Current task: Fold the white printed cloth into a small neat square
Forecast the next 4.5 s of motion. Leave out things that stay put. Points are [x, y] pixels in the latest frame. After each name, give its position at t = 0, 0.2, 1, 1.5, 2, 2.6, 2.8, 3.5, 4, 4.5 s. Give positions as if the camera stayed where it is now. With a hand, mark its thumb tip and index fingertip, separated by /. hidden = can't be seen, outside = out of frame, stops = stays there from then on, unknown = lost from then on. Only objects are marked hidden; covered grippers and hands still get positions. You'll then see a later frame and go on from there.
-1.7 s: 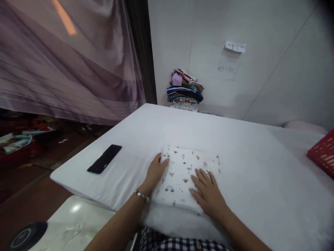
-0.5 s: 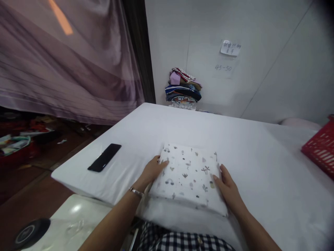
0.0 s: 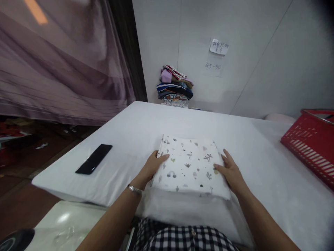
left hand: [169, 156]/[165, 154] [170, 155]/[164, 154] [164, 160]/[165, 162] [156, 165]/[164, 170] [161, 167]/[163, 169] [168, 159]/[165, 159] [170, 157]/[167, 155] [171, 147]/[169, 144] [172, 151]/[166, 146] [171, 146]/[172, 146]
right hand: [214, 164]/[223, 151] [213, 164]/[216, 154] [188, 197]/[184, 176] [176, 185]/[169, 174] [173, 195]/[166, 183] [201, 154]/[203, 144] [203, 154]/[208, 144] [207, 152]/[217, 145] [209, 147]/[217, 144] [210, 144]/[211, 136]

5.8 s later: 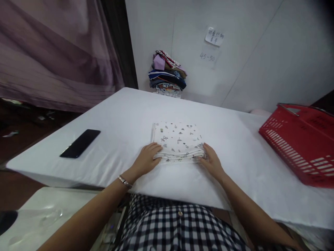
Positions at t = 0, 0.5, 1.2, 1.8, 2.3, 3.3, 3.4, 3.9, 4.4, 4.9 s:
left hand: [160, 158]/[164, 150] [160, 150]/[161, 150] [160, 156]/[163, 151] [159, 158]/[162, 153] [159, 160]/[162, 156] [155, 152]/[154, 154] [156, 152]/[155, 153] [156, 151]/[154, 149] [157, 156]/[156, 154] [155, 159]/[154, 153]
right hand: [200, 158]/[202, 145] [202, 154]/[206, 141] [206, 154]/[210, 144] [209, 157]/[207, 151] [206, 157]/[208, 149] [167, 163]/[164, 155] [164, 162]/[161, 154] [161, 160]/[158, 151] [160, 153]/[159, 156] [165, 151]/[165, 151]

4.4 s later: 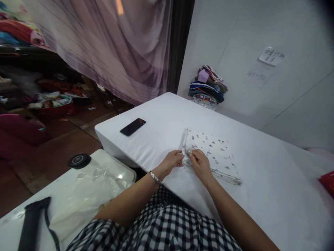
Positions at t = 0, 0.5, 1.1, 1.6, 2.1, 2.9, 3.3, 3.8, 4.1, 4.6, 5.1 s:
white printed cloth: [211, 154] [211, 154] [211, 153] [207, 151] [206, 151] [206, 153] [204, 155] [207, 154] [206, 153] [209, 154] [213, 159]
left hand: [187, 156]/[185, 154] [183, 158]/[183, 153] [180, 160]/[181, 152] [184, 154]/[183, 149] [192, 148]/[190, 140] [204, 140]/[199, 131] [200, 139]/[195, 132] [199, 141]/[196, 133] [195, 155]/[193, 146] [189, 148]/[182, 139] [198, 153]/[196, 153]
right hand: [191, 154]/[187, 157] [195, 154]/[194, 154] [187, 162]/[183, 158] [202, 161]/[199, 151] [206, 158]/[206, 150] [215, 142]/[220, 137] [215, 142]/[220, 138] [223, 146]/[225, 142] [223, 164]/[226, 156] [233, 161]/[237, 160] [236, 161]/[234, 157]

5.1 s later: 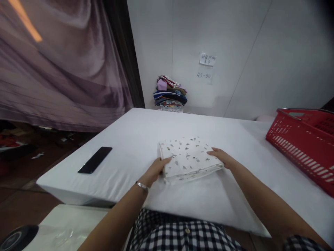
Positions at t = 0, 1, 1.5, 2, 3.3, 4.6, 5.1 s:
white printed cloth: [189, 158] [202, 166] [202, 166] [201, 166] [198, 168] [182, 153] [183, 150]
left hand: [172, 159]/[173, 160] [183, 172]/[183, 172] [173, 158]/[175, 157] [168, 158]/[172, 157] [180, 159]/[179, 150] [164, 149]/[161, 149] [200, 167]/[196, 159]
right hand: [208, 152]/[207, 148] [182, 166]/[180, 156] [177, 167]/[175, 155] [176, 173]/[174, 158] [202, 148]/[204, 141] [208, 138]/[209, 139] [212, 150]/[212, 148]

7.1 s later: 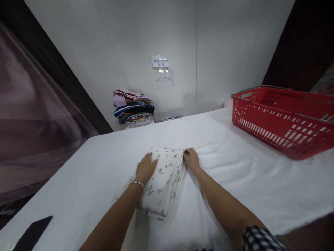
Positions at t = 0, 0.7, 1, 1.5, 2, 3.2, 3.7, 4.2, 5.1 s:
left hand: [156, 160]/[151, 153] [153, 151]/[150, 151] [157, 147]/[154, 146] [158, 149]/[156, 145] [168, 163]/[166, 155] stops

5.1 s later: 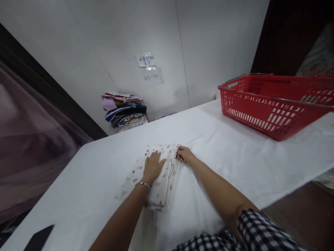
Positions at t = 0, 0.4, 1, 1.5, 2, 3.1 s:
left hand: [163, 160]/[160, 153] [163, 160]/[161, 153] [170, 160]/[166, 154] [169, 161]/[170, 160] [170, 162]/[171, 162] [170, 162]/[170, 164]
right hand: [177, 153]/[175, 153] [183, 146]/[181, 147] [183, 148]/[182, 149] [183, 147]/[182, 148] [180, 151]/[181, 148] [181, 153]/[181, 143]

